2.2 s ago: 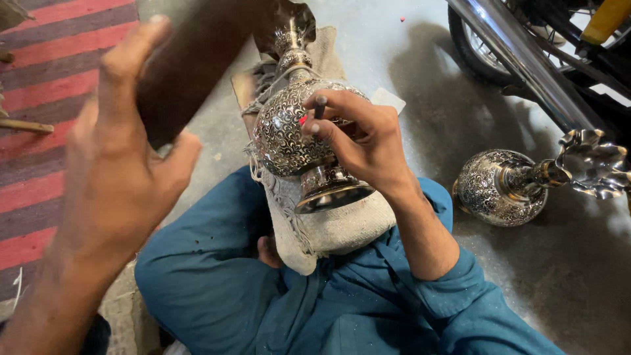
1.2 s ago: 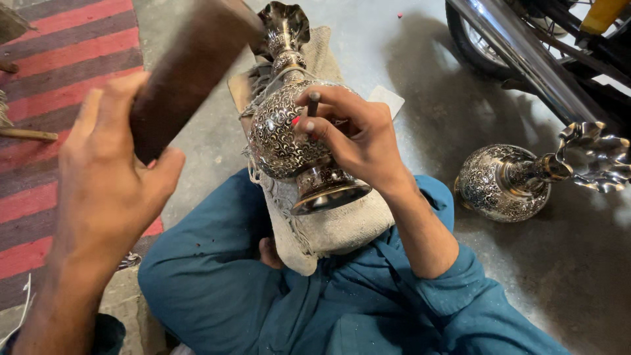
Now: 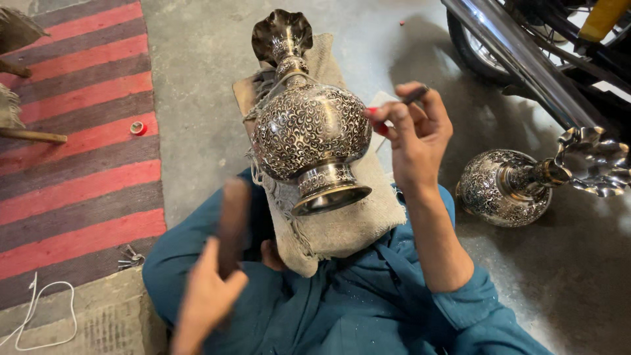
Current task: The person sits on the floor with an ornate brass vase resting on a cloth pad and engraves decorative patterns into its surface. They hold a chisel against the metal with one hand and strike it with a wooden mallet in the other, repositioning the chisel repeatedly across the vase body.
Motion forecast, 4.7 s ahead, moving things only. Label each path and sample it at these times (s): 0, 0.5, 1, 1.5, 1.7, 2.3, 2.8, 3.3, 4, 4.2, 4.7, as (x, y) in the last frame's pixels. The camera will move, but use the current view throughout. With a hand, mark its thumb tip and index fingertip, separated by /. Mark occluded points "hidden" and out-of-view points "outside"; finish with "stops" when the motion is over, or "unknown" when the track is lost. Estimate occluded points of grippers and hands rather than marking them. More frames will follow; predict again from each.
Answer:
engraved brass vase: (309, 128) (309, 128) (318, 126) (321, 125) (318, 123) stops
dark wooden mallet stick: (231, 242) (280, 265) hidden hidden hidden (268, 249) (271, 252) (279, 234) (287, 203) (282, 200) (276, 200)
metal chisel with red tape: (399, 104) (401, 189) (381, 205) (384, 175) (385, 161) (390, 107) (340, 136) (347, 145) hidden hidden hidden
left hand: (241, 268)/(213, 233) (283, 254)/(267, 217) (300, 206)/(300, 179) (308, 207)/(306, 176) (309, 216)/(294, 186) (292, 269)/(275, 253) (300, 270)/(268, 250) (292, 251)/(257, 230) (261, 214)/(272, 180) (253, 213)/(269, 178) (255, 212)/(255, 181)
right hand: (396, 105)/(399, 92) (396, 179)/(391, 181) (360, 192)/(364, 194) (370, 204)/(385, 208) (390, 218)/(408, 216) (393, 117)/(386, 106) (345, 149)/(333, 141) (351, 153)/(337, 140) stops

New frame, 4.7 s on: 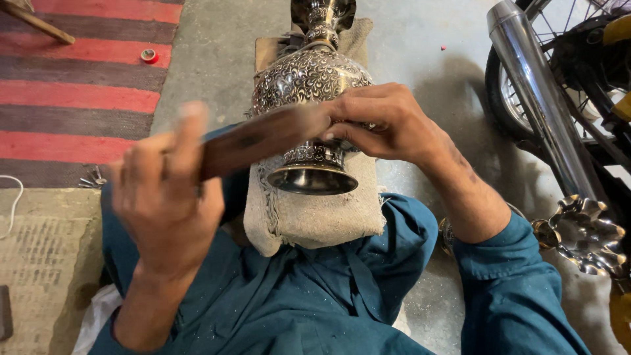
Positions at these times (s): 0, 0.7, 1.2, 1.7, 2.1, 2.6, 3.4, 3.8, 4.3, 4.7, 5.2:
dark wooden mallet stick: (227, 152) (218, 142) (221, 149) (224, 136) (204, 138) (214, 143) (242, 117) (220, 119) (201, 103) (223, 107) (194, 95)
metal chisel with red tape: hidden (327, 119) (324, 122) (323, 119) (322, 119) (334, 103) hidden hidden (330, 108) stops
left hand: (201, 160)/(202, 115) (225, 171)/(183, 113) (207, 155)/(192, 112) (207, 162)/(201, 108) (211, 156)/(174, 98) (226, 180)/(193, 122) (195, 131)/(215, 61) (173, 115)/(210, 68) (168, 115)/(197, 64) (184, 114)/(187, 57) (167, 113)/(193, 52)
right hand: (328, 133)/(319, 120) (327, 132)/(319, 110) (326, 131)/(318, 113) (326, 130)/(315, 108) (327, 128)/(316, 107) (331, 114)/(325, 94) (334, 122)/(333, 108) (330, 119)/(328, 100) (329, 121)/(325, 104) (331, 124)/(324, 110) (331, 119)/(321, 97)

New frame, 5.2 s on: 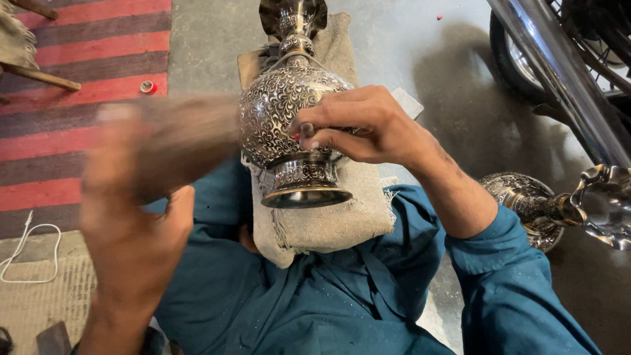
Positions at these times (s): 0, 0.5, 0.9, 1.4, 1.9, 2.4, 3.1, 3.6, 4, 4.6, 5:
dark wooden mallet stick: (173, 148) (191, 154) (190, 125) (217, 105) (210, 97) (213, 97) (157, 96) (167, 101) (207, 121) (189, 110) (195, 94)
metal chisel with red tape: (305, 131) (321, 110) (326, 109) (309, 121) (321, 114) (320, 117) (318, 119) (316, 121) (314, 123) (320, 109) (317, 118)
left hand: (153, 167)/(159, 113) (194, 195)/(160, 139) (178, 178)/(146, 105) (163, 128)/(196, 42) (165, 127)/(172, 42) (171, 146)/(174, 55) (148, 131)/(178, 68) (154, 137)/(176, 70) (154, 143)/(166, 76) (179, 151)/(156, 73) (189, 149)/(164, 62)
right hand: (311, 144)/(296, 125) (317, 125)/(311, 107) (319, 120)/(318, 105) (317, 125)/(316, 112) (318, 123)/(316, 105) (314, 127)/(312, 109) (313, 129)/(309, 112) (314, 132)/(308, 116) (315, 137)/(310, 121) (315, 122)/(309, 100) (314, 132)/(311, 110)

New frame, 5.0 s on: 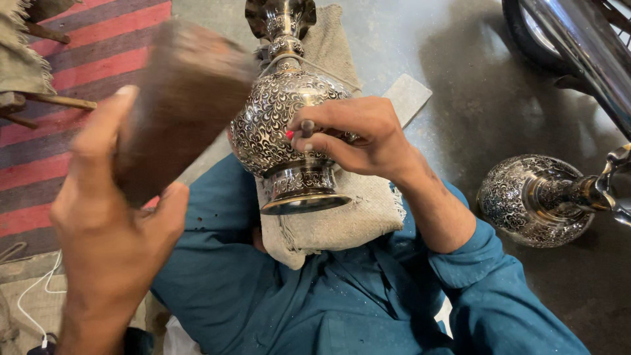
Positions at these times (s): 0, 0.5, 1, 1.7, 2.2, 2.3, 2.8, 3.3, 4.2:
dark wooden mallet stick: (173, 123) (199, 148) (188, 144) (198, 218) (204, 271) stops
metal chisel with red tape: (304, 129) (299, 132) (294, 135) (407, 73) hidden hidden hidden hidden hidden
left hand: (176, 175)/(132, 99) (157, 170)/(154, 106) (152, 178)/(148, 117) (215, 253)/(188, 227) (262, 233)/(243, 200) (263, 219)/(256, 189) (266, 200)/(258, 184) (230, 209)/(221, 186) (274, 67)/(235, 25)
right hand: (303, 143)/(296, 122) (305, 144)/(297, 133) (300, 142)/(288, 122) (403, 70)/(404, 58) (339, 208)/(341, 190) (329, 205)/(331, 194) (325, 205)/(330, 201) (330, 195)/(335, 202) (307, 204)/(313, 197)

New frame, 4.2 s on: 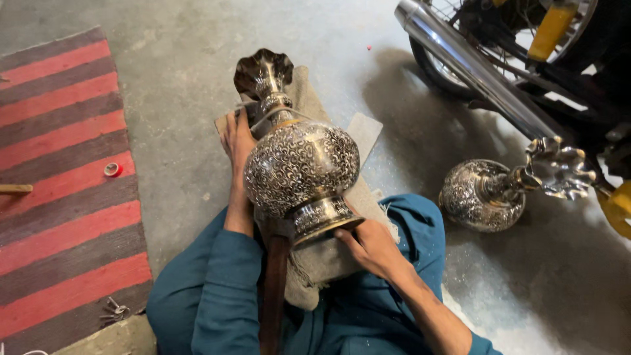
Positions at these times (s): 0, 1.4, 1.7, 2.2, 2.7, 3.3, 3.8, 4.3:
dark wooden mallet stick: (273, 294) (264, 284) (262, 301) (188, 256) (208, 219) (199, 205) (157, 219) (190, 201)
metal chisel with red tape: hidden (321, 169) (294, 174) (287, 177) (285, 177) (284, 177) (284, 178) (291, 171)
left hand: (282, 120)/(241, 90) (276, 274)/(252, 247) (279, 322)/(267, 304) (213, 275)/(182, 250) (180, 236)/(172, 181) (173, 221)/(159, 172) (171, 220)/(150, 169) (182, 234)/(156, 179)
right hand: (337, 231)/(338, 224) (321, 186)/(312, 169) (295, 188)/(283, 172) (291, 193)/(279, 178) (292, 194)/(281, 179) (290, 193)/(273, 174) (290, 195)/(274, 171) (291, 186)/(280, 163)

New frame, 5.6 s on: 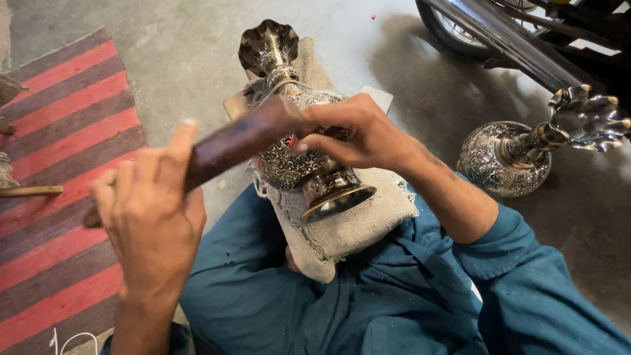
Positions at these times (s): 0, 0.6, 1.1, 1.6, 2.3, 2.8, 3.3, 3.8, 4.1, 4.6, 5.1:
dark wooden mallet stick: (217, 155) (204, 156) (204, 224) (174, 177) (218, 162) (189, 187) (188, 168) (196, 137) (219, 143) (220, 134) (201, 132)
metal chisel with red tape: (295, 138) (301, 120) (289, 126) (287, 129) (290, 129) (283, 107) (288, 115) (289, 117) (289, 117) (287, 114) (288, 112)
left hand: (197, 186)/(176, 123) (189, 190)/(174, 136) (252, 244)/(222, 228) (220, 212)/(170, 171) (202, 196)/(174, 143) (221, 213)/(192, 189) (217, 206)/(181, 166) (212, 182)/(184, 113) (200, 179)/(180, 114) (202, 175)/(174, 111) (201, 168)/(164, 107)
right hand: (302, 148)/(290, 129) (303, 136)/(288, 115) (299, 148)/(279, 122) (298, 150)/(298, 136) (299, 148)/(286, 134) (291, 131)/(272, 111) (297, 136)/(277, 109) (296, 137)/(278, 114) (297, 138)/(285, 123) (297, 134)/(275, 115) (296, 131)/(281, 115)

